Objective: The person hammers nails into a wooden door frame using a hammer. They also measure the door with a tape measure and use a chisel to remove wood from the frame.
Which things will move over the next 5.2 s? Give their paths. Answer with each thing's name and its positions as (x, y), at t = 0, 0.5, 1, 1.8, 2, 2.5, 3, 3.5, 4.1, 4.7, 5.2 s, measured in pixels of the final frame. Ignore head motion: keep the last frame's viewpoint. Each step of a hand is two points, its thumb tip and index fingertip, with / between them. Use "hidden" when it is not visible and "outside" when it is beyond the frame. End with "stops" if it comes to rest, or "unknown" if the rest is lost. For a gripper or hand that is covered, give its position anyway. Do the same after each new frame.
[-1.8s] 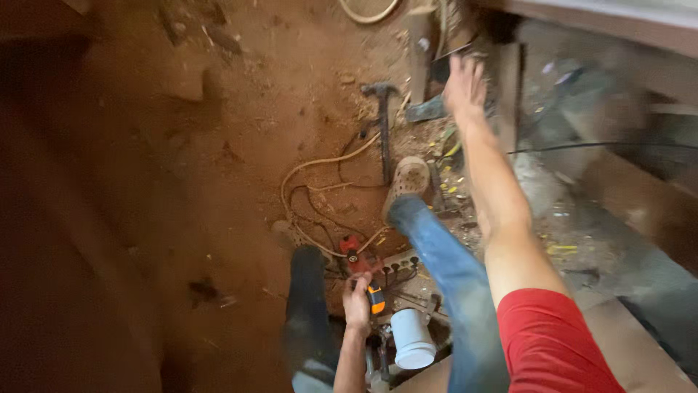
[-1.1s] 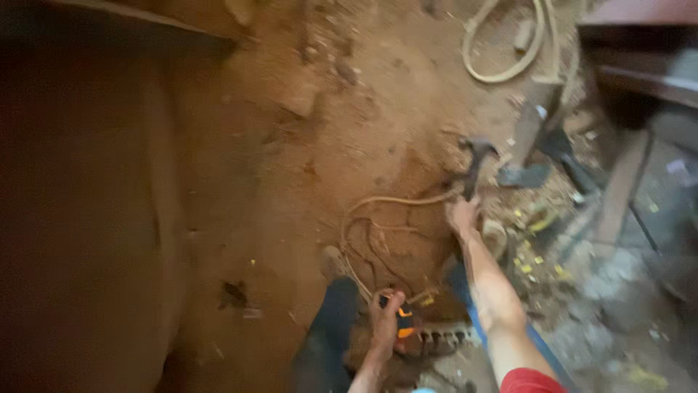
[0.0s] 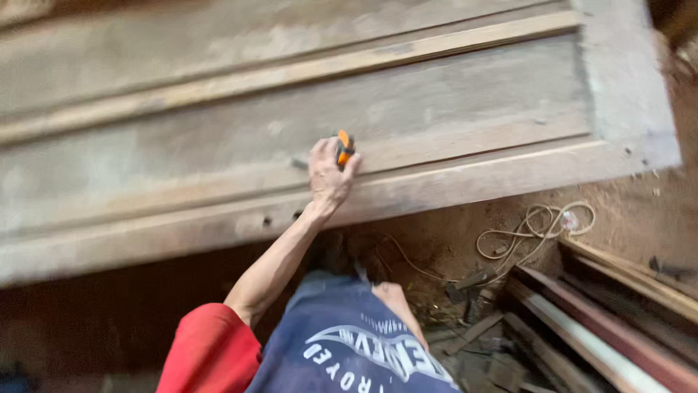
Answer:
claw hammer with black handle: hidden (348, 287) (245, 312) (29, 259) (9, 253) (27, 252) outside outside outside outside outside
orange and black tape measure: (344, 150) (312, 146) stops
long metal nail: hidden hidden hidden (56, 368) (18, 346) outside outside outside outside outside outside
left hand: (359, 162)/(341, 147) (343, 310)/(343, 299) (243, 332)/(235, 329) (70, 357)/(67, 359) (28, 340)/(34, 338) outside outside outside outside outside outside
right hand: (372, 289)/(375, 293) (362, 298)/(368, 299) (254, 326)/(257, 323) (26, 287)/(32, 273) outside (2, 269)/(24, 265) outside outside outside outside outside

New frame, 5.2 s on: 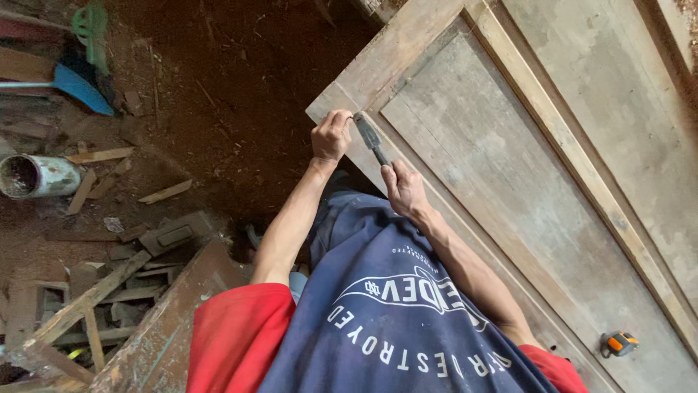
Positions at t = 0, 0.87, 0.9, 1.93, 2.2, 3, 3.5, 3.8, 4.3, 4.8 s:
claw hammer with black handle: (376, 150) (437, 156) (439, 155) (435, 146) (435, 146) (417, 153) (341, 133) (350, 131) (374, 139) (395, 163)
long metal nail: (351, 117) (349, 116) (350, 115) hidden hidden hidden hidden hidden (310, 116) (308, 159)
left hand: (350, 115)/(348, 113) (353, 115)/(348, 112) (353, 115)/(348, 112) (324, 113)/(348, 113) (330, 114)/(349, 113) (305, 109)/(322, 114) (305, 107)/(324, 108) (307, 109)/(321, 110) (305, 123)/(314, 117) (296, 158)/(298, 134)
right hand: (383, 166)/(391, 176) (438, 155)/(432, 168) (440, 153)/(436, 165) (346, 115)/(343, 110) (341, 116)/(343, 107) (410, 161)/(424, 150) (351, 144)/(351, 131) (355, 148)/(359, 133) (380, 155)/(381, 141) (399, 176)/(401, 162)

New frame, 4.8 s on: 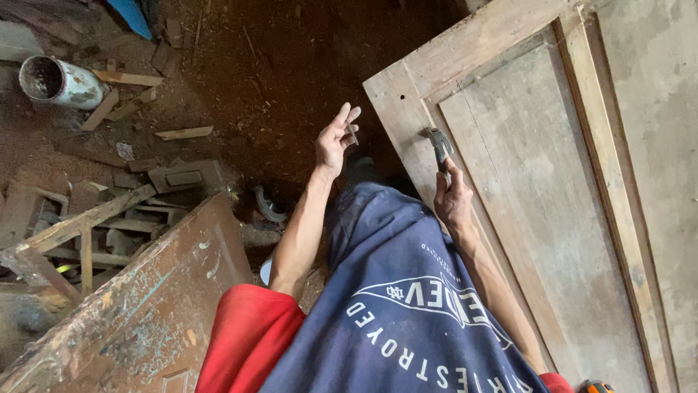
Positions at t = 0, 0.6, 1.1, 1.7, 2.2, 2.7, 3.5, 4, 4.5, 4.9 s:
claw hammer with black handle: (443, 159) (443, 160) (444, 156) (421, 134) (440, 146) (408, 129) (451, 151) (486, 149) stops
long metal nail: (352, 133) (367, 93) (380, 88) (386, 94) (386, 99) (383, 96) (388, 95) (388, 92) hidden hidden
left hand: (341, 129)/(349, 105) (376, 95)/(374, 90) (385, 89)/(383, 86) (381, 97)/(388, 91) (383, 100)/(388, 94) (382, 99)/(387, 94) (389, 96)/(389, 89) (391, 96)/(390, 86) (375, 93)/(368, 75) (382, 82)/(396, 82)
right hand: (442, 174)/(449, 161) (440, 175)/(449, 161) (441, 168)/(449, 154) (422, 160)/(428, 142) (427, 163)/(431, 152) (413, 151)/(419, 133) (449, 151)/(455, 137) (408, 116)/(416, 100) (390, 97)/(393, 94) (388, 102)/(392, 96)

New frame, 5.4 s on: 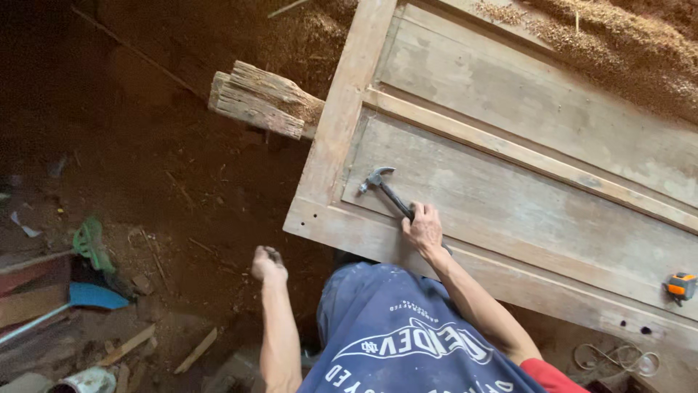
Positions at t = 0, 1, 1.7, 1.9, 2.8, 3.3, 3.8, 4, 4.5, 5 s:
claw hammer with black handle: (397, 201) (402, 191) (401, 101) (404, 86) (403, 96) (400, 97) (401, 102) (405, 100) (402, 94) (401, 118)
long metal nail: hidden (351, 86) (362, 85) stops
left hand: (259, 246)/(259, 242) (359, 85)/(355, 85) (364, 87)/(360, 82) (363, 89)/(360, 86) (365, 92)/(364, 88) (362, 86)/(364, 82) stops
right hand: (402, 220)/(409, 204) (405, 198)/(406, 193) (407, 107)/(404, 94) (411, 100)/(409, 82) (411, 108)/(409, 94) (407, 98)/(405, 89) (407, 102)/(406, 94) (409, 104)/(408, 94) (407, 97)/(406, 89) (403, 114)/(399, 113)

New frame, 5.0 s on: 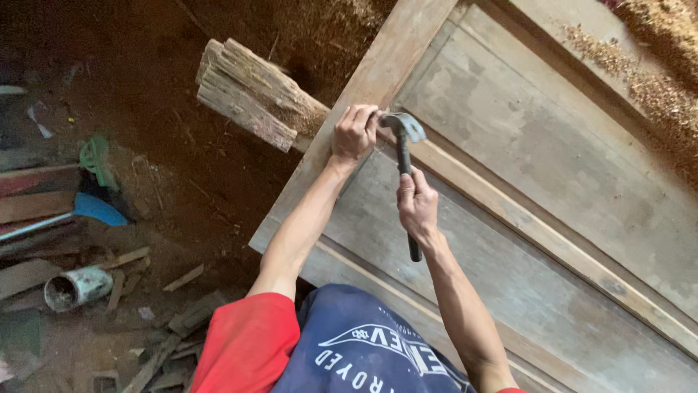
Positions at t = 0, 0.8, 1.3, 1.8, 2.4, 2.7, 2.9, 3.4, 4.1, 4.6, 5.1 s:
claw hammer with black handle: (405, 168) (424, 201) (425, 198) (421, 196) (421, 196) (421, 196) (421, 196) (421, 196) (421, 196) (423, 199) (446, 190)
long metal nail: (375, 112) (376, 116) (379, 116) (369, 117) hidden hidden hidden (339, 80) outside outside outside
left hand: (377, 114)/(373, 108) (378, 113)/(374, 112) (380, 115)/(376, 110) (380, 116)/(373, 111) (360, 63)/(367, 76) (362, 61)/(367, 68) (365, 56)/(370, 60) (334, 45)/(334, 37) outside outside outside
right hand: (403, 175)/(401, 168) (419, 197)/(424, 198) (420, 190)/(437, 184) (374, 124)/(377, 117) (369, 120)/(374, 113) (370, 118)/(376, 110) (368, 118)/(374, 109) (367, 117)/(374, 108) (370, 123)/(379, 114) (420, 170)/(437, 155) (447, 180)/(449, 177)

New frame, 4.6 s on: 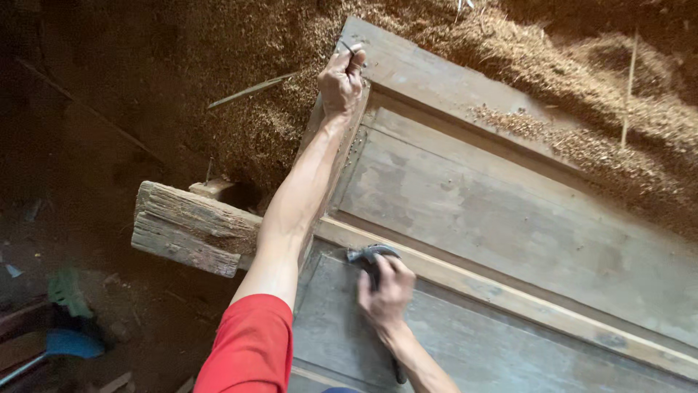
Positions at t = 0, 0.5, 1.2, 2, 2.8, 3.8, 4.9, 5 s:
claw hammer with black handle: (382, 295) (405, 278) (412, 94) (438, 76) (397, 110) (423, 164) (427, 165) (427, 172)
long metal nail: (348, 49) (356, 51) (367, 58) stops
left hand: (357, 52)/(359, 47) (363, 55)/(362, 53) (375, 58)/(369, 54) (370, 61)/(369, 56) (369, 60)/(365, 56) (372, 61)/(366, 58) (322, 152)/(301, 161) (323, 149)/(302, 164)
right hand: (365, 275)/(377, 259) (395, 281)/(398, 274) (410, 112)/(412, 92) (419, 110)/(418, 96) (395, 114)/(396, 105) (418, 168)/(416, 168) (415, 180)/(423, 171) (409, 194)/(424, 181)

